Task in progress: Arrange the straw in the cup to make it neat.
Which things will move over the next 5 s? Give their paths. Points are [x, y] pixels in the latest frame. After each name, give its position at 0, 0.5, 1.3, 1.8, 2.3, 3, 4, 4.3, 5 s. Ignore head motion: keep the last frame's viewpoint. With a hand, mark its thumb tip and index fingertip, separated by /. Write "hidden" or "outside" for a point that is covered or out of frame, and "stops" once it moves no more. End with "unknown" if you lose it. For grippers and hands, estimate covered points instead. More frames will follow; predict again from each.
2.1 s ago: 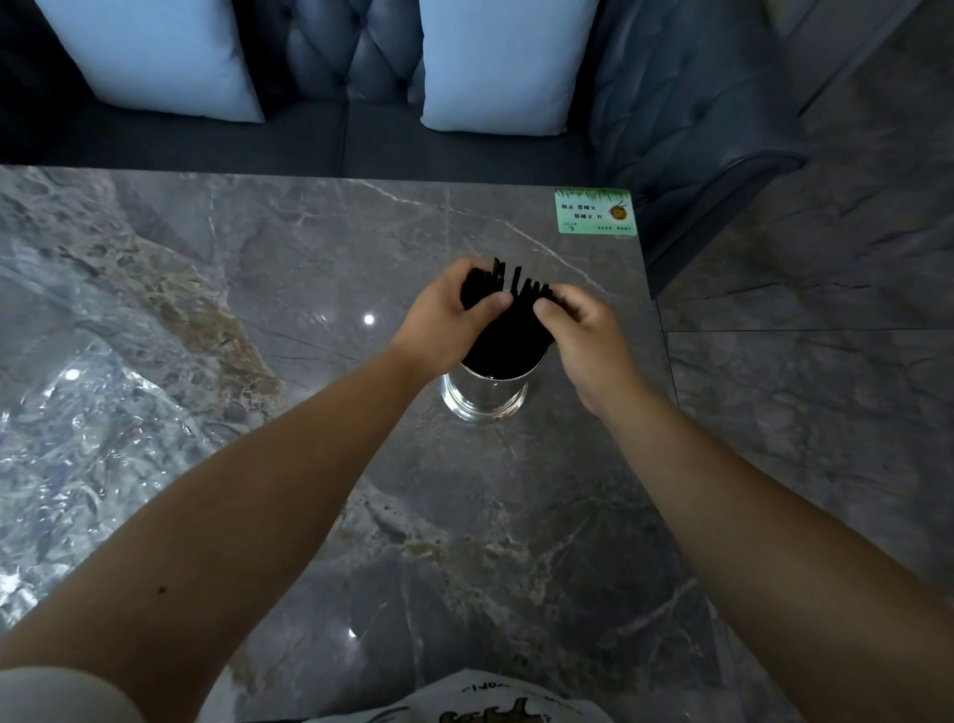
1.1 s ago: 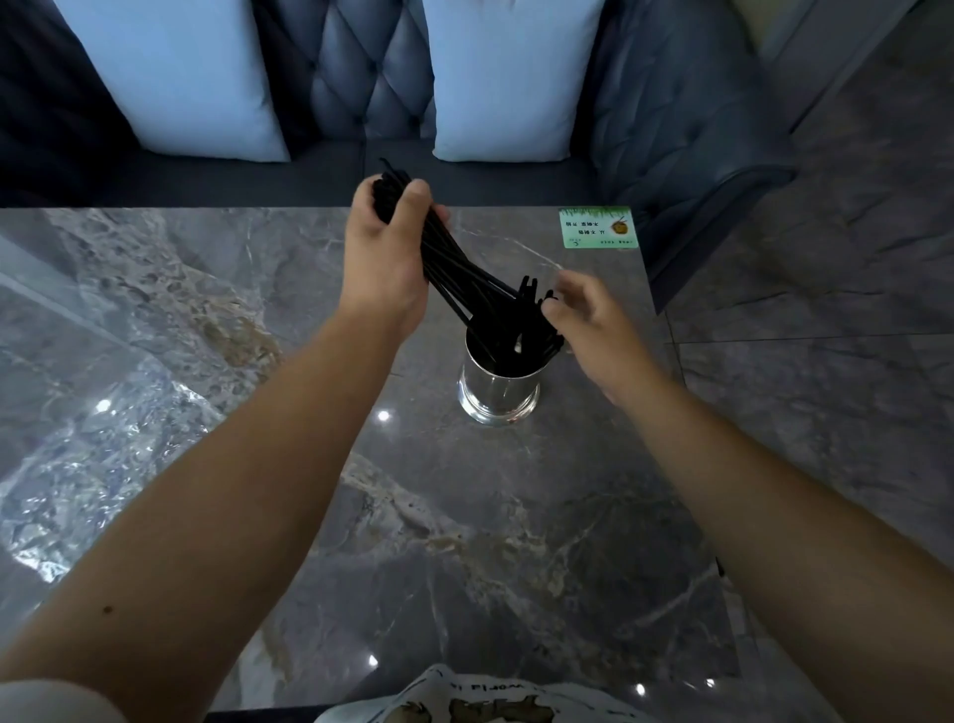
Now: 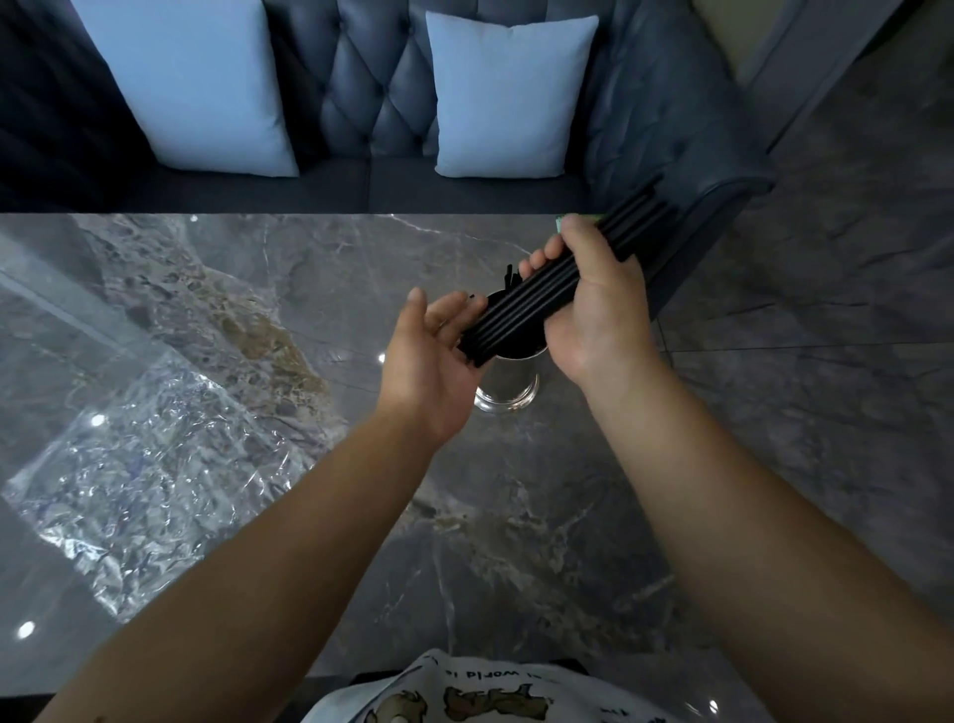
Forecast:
bundle of black straws: [563, 279] [563, 279] [526, 282] [517, 309] [517, 309] [511, 310] [513, 311] [518, 309] [507, 311]
left hand: [426, 293]/[472, 302] [448, 320]/[489, 331] [454, 348]/[465, 353] [463, 308]/[467, 299] [478, 293]/[488, 287] [482, 290]/[503, 273] [478, 319]/[485, 284] [516, 328]/[476, 273] [486, 297]/[501, 289]
right hand: [554, 223]/[563, 239] [529, 248]/[539, 259] [495, 261]/[507, 242] [530, 254]/[537, 229] [569, 280]/[569, 267] [529, 268]/[529, 260] [516, 288]/[509, 252] [553, 292]/[576, 259] [502, 292]/[507, 294]

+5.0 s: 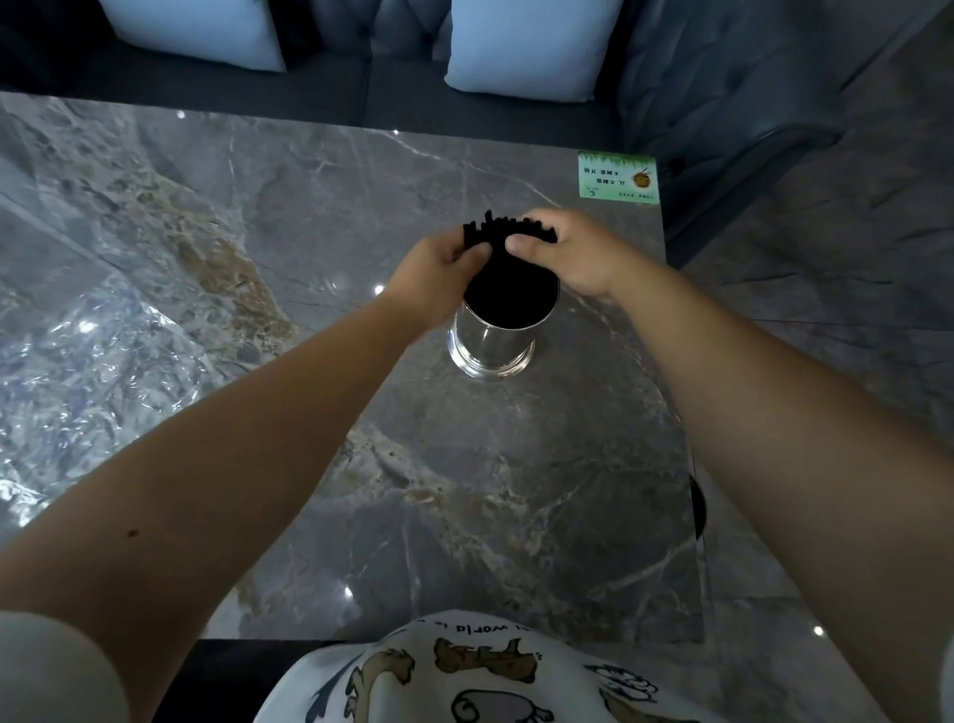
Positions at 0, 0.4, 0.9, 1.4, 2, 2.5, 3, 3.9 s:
single black straw: hidden hidden [499, 241] [512, 195] [556, 177] [574, 163] hidden hidden
left hand: [484, 249]/[503, 241] [486, 265]/[504, 247] [449, 270]/[485, 249] [456, 240]/[462, 233] [489, 203]/[501, 194] [453, 192]/[433, 151] [465, 265]/[464, 254] [477, 222]/[479, 224]
right hand: [504, 245]/[510, 247] [505, 254]/[504, 235] [493, 207]/[487, 195] [534, 124]/[528, 129] [667, 129]/[652, 135] [551, 171]/[549, 183] [510, 279]/[527, 240] [547, 218]/[547, 218]

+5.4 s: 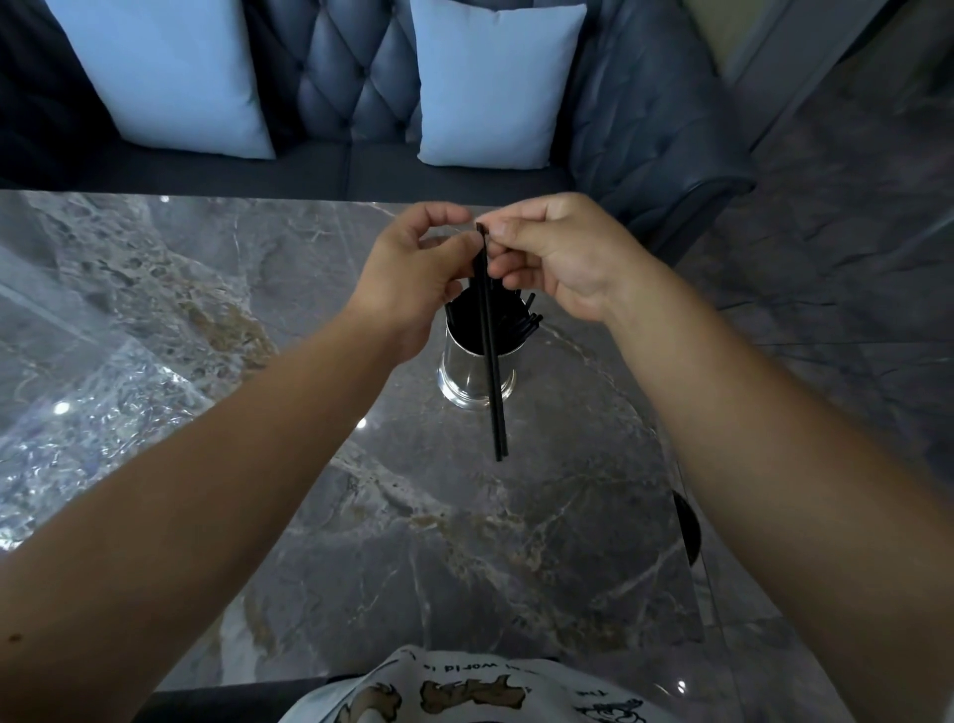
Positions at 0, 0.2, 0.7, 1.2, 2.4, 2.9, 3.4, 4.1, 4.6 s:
pair of black straws: [492, 343] [498, 336] [522, 270] [528, 257] hidden hidden hidden hidden hidden
left hand: [476, 237]/[468, 222] [464, 232]/[470, 207] [416, 237]/[416, 229] [429, 277]/[428, 275] [453, 294]/[455, 297] [446, 294]/[457, 297] [444, 317]/[459, 305] [426, 343]/[427, 324] [423, 356]/[419, 336]
right hand: [490, 227]/[473, 225] [521, 226]/[506, 228] [515, 323]/[540, 281] [550, 250]/[551, 236] [536, 318]/[545, 300] [516, 300]/[524, 281] [520, 310]/[525, 307] [522, 317]/[526, 316] [521, 319]/[534, 310]

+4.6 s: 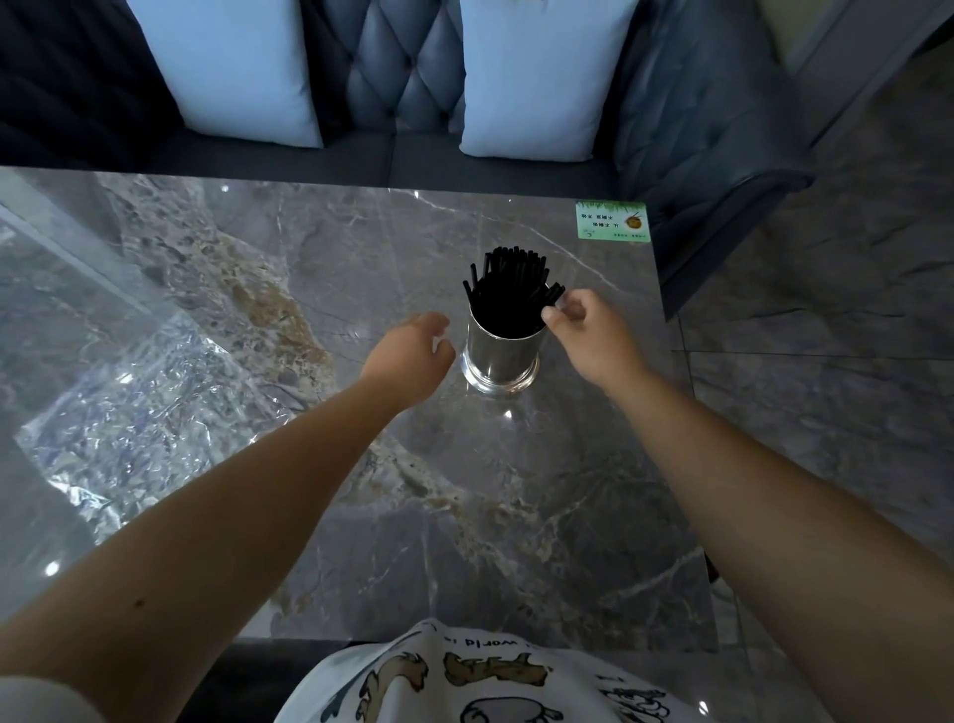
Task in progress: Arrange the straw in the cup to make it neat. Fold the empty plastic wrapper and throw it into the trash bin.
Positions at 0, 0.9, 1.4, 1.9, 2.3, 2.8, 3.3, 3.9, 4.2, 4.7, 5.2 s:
clear plastic wrapper: [152, 420] [152, 420] [171, 440] [237, 425] [276, 434] [275, 452] [309, 456] [278, 465] [274, 481] [252, 488] [230, 504]
left hand: [444, 339]/[443, 320] [304, 428]/[298, 400] [160, 589]/[151, 548] [193, 585]/[194, 525] [198, 599]/[208, 530] [173, 575]/[181, 525] [142, 410]/[141, 403] [206, 389]/[196, 348] [214, 413]/[213, 371] [196, 390]/[203, 364] [168, 381]/[177, 368]
right hand: [544, 307]/[559, 299] [439, 355]/[444, 328] [278, 481]/[278, 463] [317, 513]/[316, 475] [354, 548]/[352, 500] [323, 517]/[337, 478] [333, 337]/[355, 343] [270, 335]/[290, 296] [279, 402]/[292, 358] [312, 355]/[306, 361] [301, 378]/[299, 377]

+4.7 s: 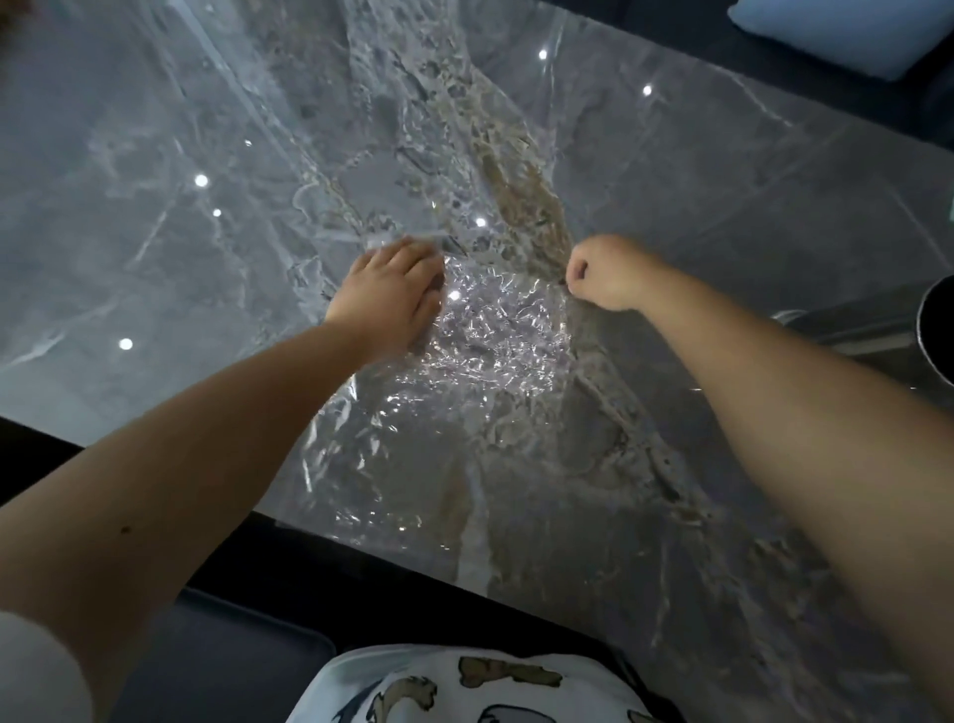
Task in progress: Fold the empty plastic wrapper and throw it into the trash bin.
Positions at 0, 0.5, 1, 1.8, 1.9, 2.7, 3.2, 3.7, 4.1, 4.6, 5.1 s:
clear plastic wrapper: [440, 405] [412, 416] [501, 337] [550, 506] [542, 463] [536, 369] [506, 352] [525, 329] [547, 319] [564, 381] [586, 379]
left hand: [437, 291]/[439, 255] [400, 267]/[405, 250] [435, 187]/[431, 187] [481, 572]/[520, 537] [503, 534]/[539, 488] [414, 419]/[425, 394] [402, 281]/[380, 292] [384, 264]/[376, 230] [401, 285]/[407, 275] [435, 285]/[441, 290] [539, 388]/[542, 337]
right hand: [575, 286]/[568, 292] [554, 311]/[556, 311] [632, 218]/[626, 220] [667, 370]/[669, 371] [677, 341]/[678, 342] [647, 391]/[647, 391] [595, 399]/[618, 353] [631, 264]/[622, 251] [686, 284]/[680, 281] [684, 283]/[668, 289] [706, 364]/[698, 348]

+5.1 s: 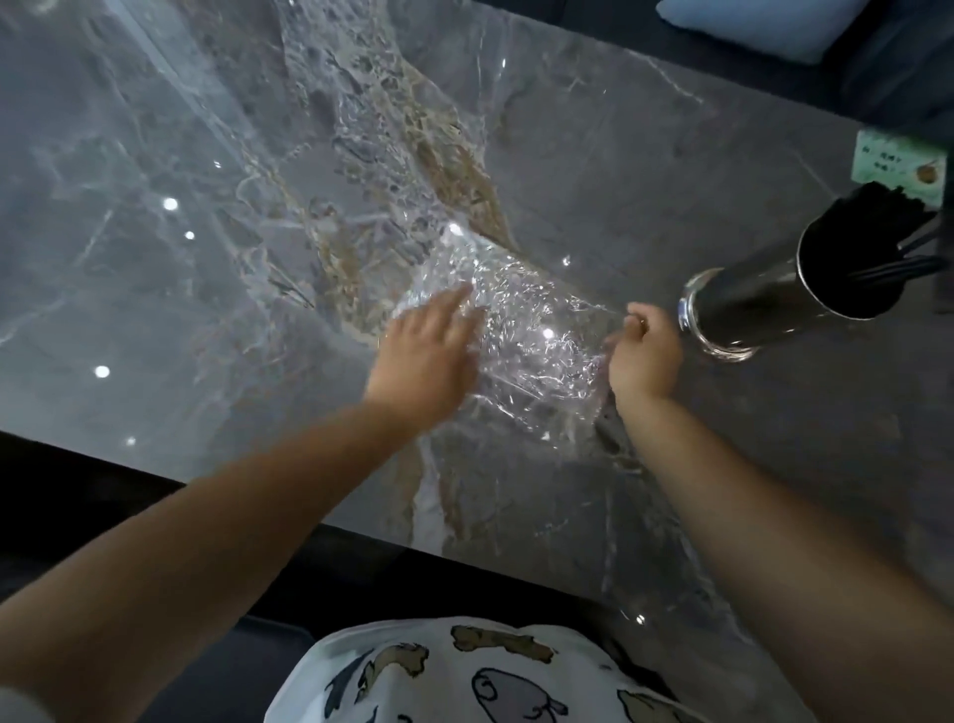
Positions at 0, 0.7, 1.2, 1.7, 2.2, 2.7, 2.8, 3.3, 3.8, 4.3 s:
clear plastic wrapper: [514, 335] [511, 349] [505, 380] [507, 388] [518, 355] [524, 363] [531, 366] [538, 412] [638, 417] [920, 514]
left hand: [475, 349]/[475, 302] [482, 419]/[502, 366] [468, 420]/[483, 394] [439, 433]/[476, 406] [467, 383]/[459, 388] [475, 378]/[454, 323] [464, 362]/[446, 315] [486, 392]/[482, 365] [589, 407]/[570, 413] [830, 478]/[813, 472]
right hand: [635, 322]/[628, 309] [603, 396]/[585, 379] [626, 414]/[607, 383] [571, 398]/[559, 391] [560, 369]/[586, 386] [574, 369]/[584, 363] [586, 370]/[588, 371] [587, 422]/[621, 400] [703, 446]/[717, 443] outside

